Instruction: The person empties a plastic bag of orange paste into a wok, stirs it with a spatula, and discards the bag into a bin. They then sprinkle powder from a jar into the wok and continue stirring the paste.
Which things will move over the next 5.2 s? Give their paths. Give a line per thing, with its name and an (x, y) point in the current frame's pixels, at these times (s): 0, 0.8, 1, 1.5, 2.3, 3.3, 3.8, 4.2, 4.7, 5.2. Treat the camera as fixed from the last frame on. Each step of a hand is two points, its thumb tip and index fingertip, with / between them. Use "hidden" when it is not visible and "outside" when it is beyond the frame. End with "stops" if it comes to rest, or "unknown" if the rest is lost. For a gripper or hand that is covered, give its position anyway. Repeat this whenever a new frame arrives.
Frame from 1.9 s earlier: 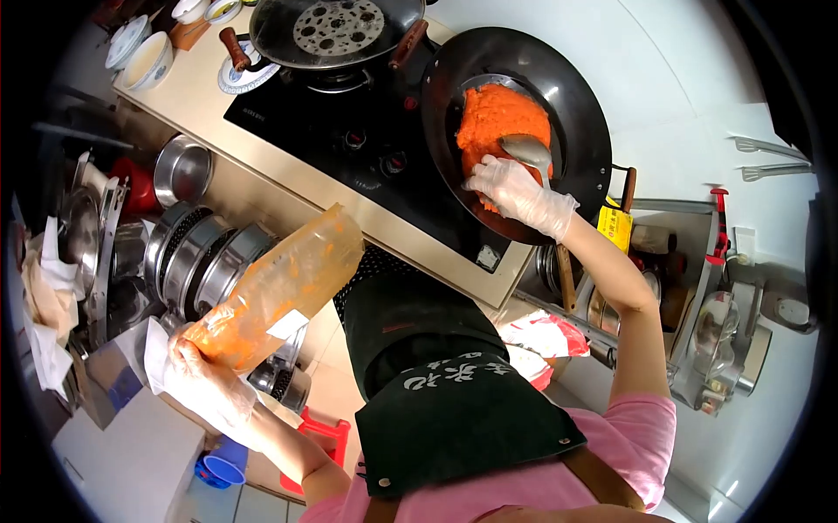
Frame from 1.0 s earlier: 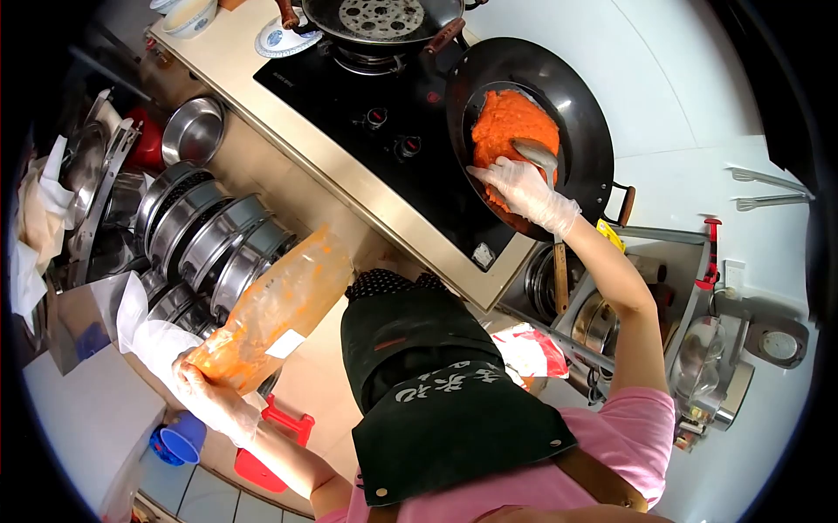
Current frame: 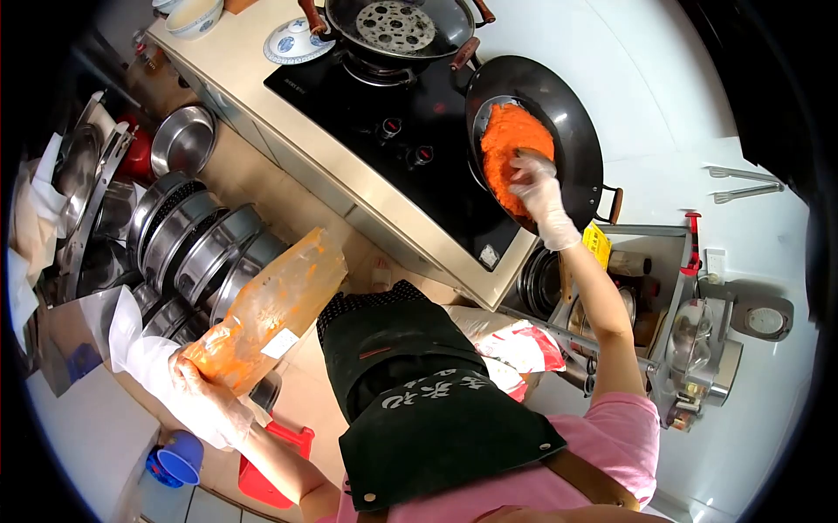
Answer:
clear plastic bag with orange paste residue: (270, 315) (257, 312) (255, 317) (257, 405) outside outside outside outside outside outside
left hand: (178, 360)/(193, 348) (169, 353)/(180, 342) (175, 362)/(191, 349) (270, 474)/(258, 446) outside outside outside outside outside outside
right hand: (516, 187)/(514, 164) (520, 180)/(520, 161) (502, 175)/(493, 155) (319, 428)/(277, 427) outside outside outside outside outside outside

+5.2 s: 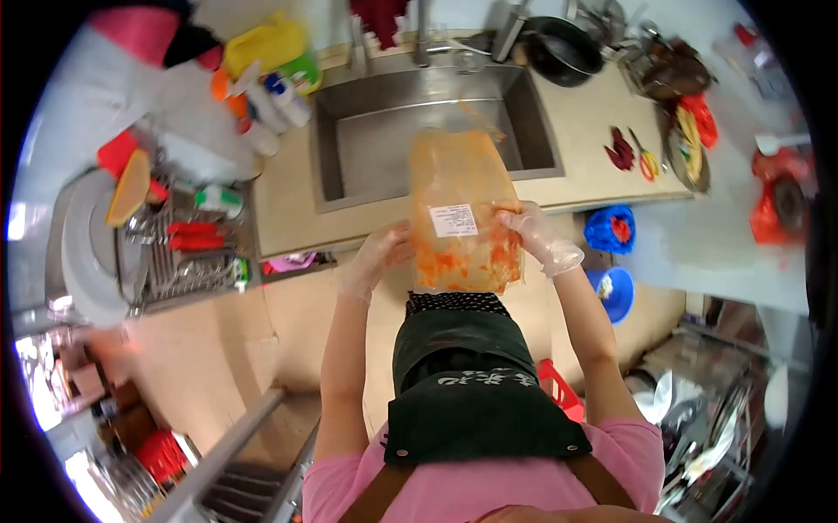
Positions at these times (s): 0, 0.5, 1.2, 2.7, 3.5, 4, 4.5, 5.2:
clear plastic bag with orange paste residue: (463, 212) (568, 263) (631, 289) (625, 241) hidden hidden hidden hidden
left hand: (394, 226)/(413, 223) (530, 233)/(537, 233) (633, 271)/(633, 266) (626, 240)/(624, 236) (667, 374)/(649, 386) (609, 491)/(578, 504) outside outside
right hand: (499, 214)/(487, 205) (612, 270)/(601, 260) (646, 362)/(640, 355) (613, 309)/(606, 296) (645, 413)/(642, 393) (549, 504)/(529, 513) outside outside

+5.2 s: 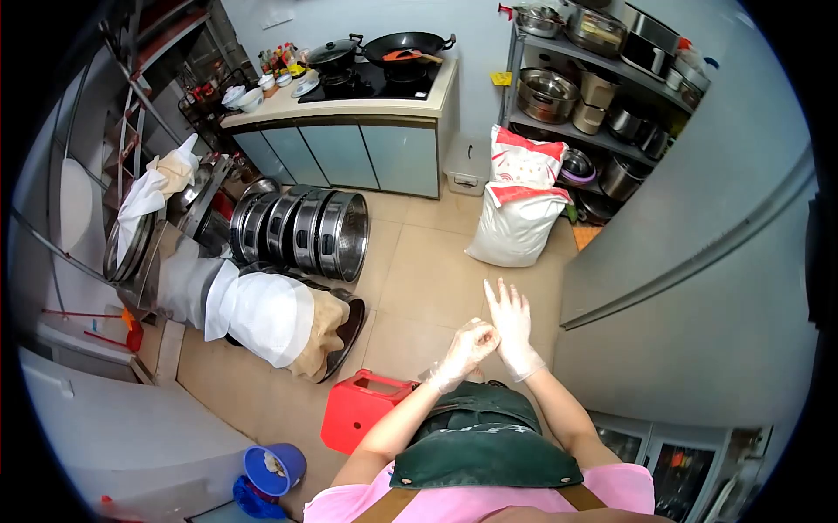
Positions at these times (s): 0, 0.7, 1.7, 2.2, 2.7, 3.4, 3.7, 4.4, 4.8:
clear spice jar of brown powder: hidden hidden hidden hidden hidden hidden hidden (513, 36) (468, 31)
red and black jar lid: hidden hidden hidden hidden hidden (566, 61) (560, 57) (511, 40) (487, 26)
left hand: (494, 337)/(491, 334) (461, 211)/(458, 207) (361, 103)/(371, 113) (383, 104)/(388, 111) (397, 122)/(400, 127) (417, 135)/(419, 140) (417, 135)/(418, 141) (384, 136)/(385, 142) (369, 112)/(372, 116)
right hand: (489, 314)/(489, 283) (428, 225)/(430, 210) (440, 95)/(439, 105) (472, 88)/(474, 94) (501, 55)/(506, 55) (559, 60)/(569, 65) (550, 58)/(564, 59) (511, 45)/(516, 33) (474, 25)/(492, 28)

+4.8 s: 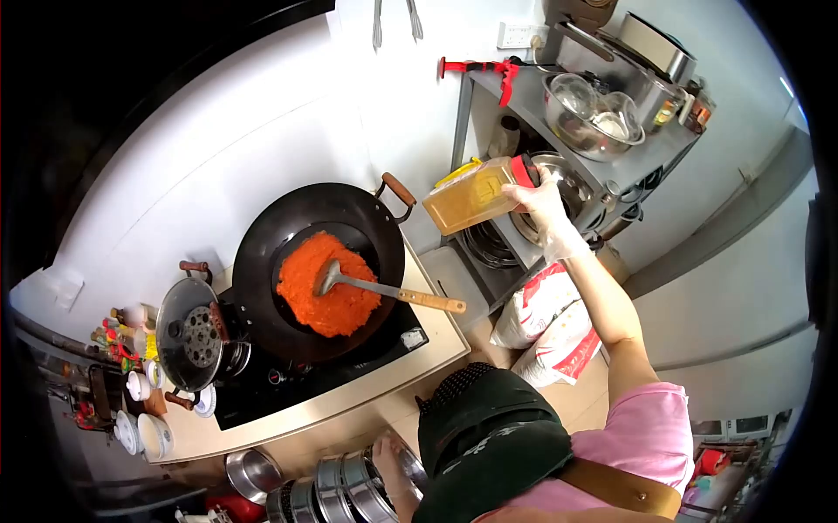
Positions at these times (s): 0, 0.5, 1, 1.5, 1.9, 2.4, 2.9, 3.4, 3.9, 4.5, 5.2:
clear spice jar of brown powder: (477, 195) (484, 289) (477, 359) (507, 392) (524, 402) (531, 409) (458, 477) (393, 465) (404, 440) (369, 474) (327, 428)
red and black jar lid: (525, 173) (562, 250) (518, 307) (487, 333) (506, 352) (547, 379) (462, 464) (405, 458) (429, 430) (375, 442) (384, 343)
left hand: (384, 438)/(391, 437) (354, 366)/(327, 335) (453, 388)/(416, 343) (477, 399)/(510, 352) (500, 417)/(524, 365) (534, 414)/(488, 398) (453, 474)/(432, 438) (389, 473)/(358, 443) (392, 448)/(382, 413) (367, 473)/(366, 449) (342, 448)/(312, 415)
right hand: (503, 186)/(522, 165) (541, 289)/(546, 225) (510, 347)/(505, 285) (569, 307)/(543, 296) (585, 334)/(561, 329) (547, 381)/(544, 354) (462, 471)/(446, 456) (400, 473)/(397, 448) (430, 443)/(417, 414) (395, 438)/(375, 449) (390, 355)/(379, 329)

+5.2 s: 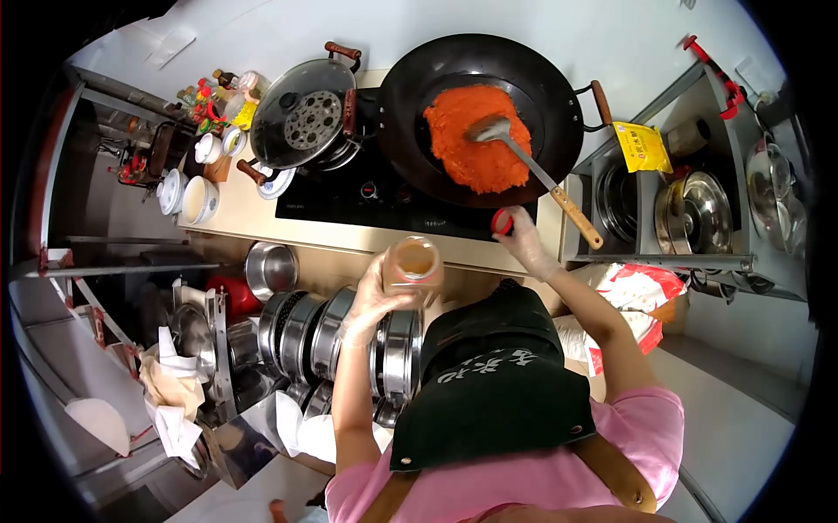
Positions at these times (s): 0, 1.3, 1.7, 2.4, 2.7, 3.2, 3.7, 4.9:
metal spatula with wooden handle: (540, 174) (539, 172) (575, 185) (576, 190) (575, 194) (570, 193) (576, 192) (565, 189)
clear spice jar of brown powder: (411, 271) (416, 125) (442, 115) (443, 111) (435, 117) (423, 110) (439, 95) (417, 101)
red and black jar lid: (501, 222) (515, 211) stops
left hand: (416, 299)/(400, 249) (405, 150)/(402, 98) (433, 134)/(450, 91) (437, 126)/(458, 88) (425, 133)/(442, 92) (417, 128)/(426, 87) (432, 102)/(447, 68) (412, 117)/(421, 77)
right hand: (498, 236)/(505, 207) (567, 219)/(569, 189) (588, 239)/(596, 212) (586, 246)/(595, 220) (585, 249)/(595, 222) (581, 247)/(590, 220) (584, 249)/(595, 221) (575, 246)/(585, 217)

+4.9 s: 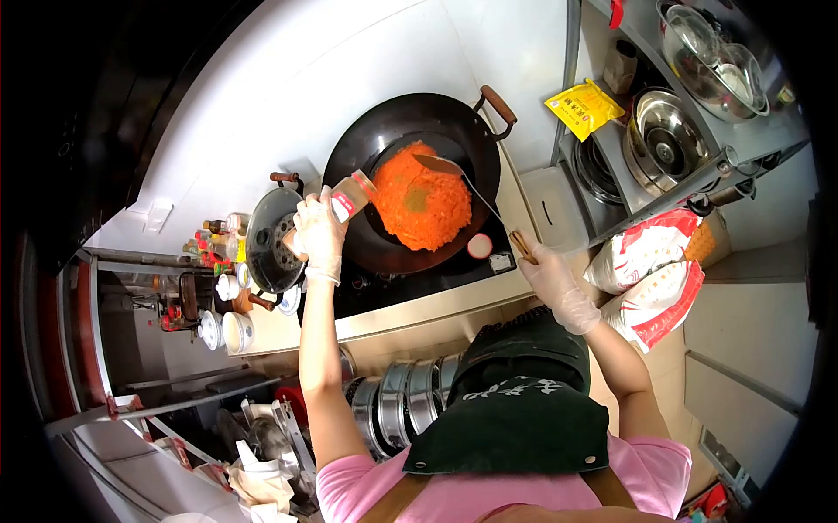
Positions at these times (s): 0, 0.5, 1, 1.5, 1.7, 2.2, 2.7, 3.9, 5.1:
clear spice jar of brown powder: (338, 207) (339, 211) (335, 214) (346, 229) (353, 234) (351, 238) (372, 208) (358, 189) (340, 202)
left hand: (343, 220)/(329, 188) (339, 221)/(329, 192) (337, 228)/(322, 197) (350, 239)/(341, 207) (355, 241)/(346, 211) (351, 246)/(345, 216) (376, 218)/(368, 184) (360, 195)/(351, 166) (336, 198)/(332, 181)
right hand: (522, 262)/(521, 229) (519, 265)/(517, 233) (518, 264)/(517, 231) (517, 263)/(516, 230) (521, 265)/(522, 232) (525, 266)/(525, 233) (535, 268)/(538, 233) (535, 268)/(536, 236) (527, 271)/(526, 237)

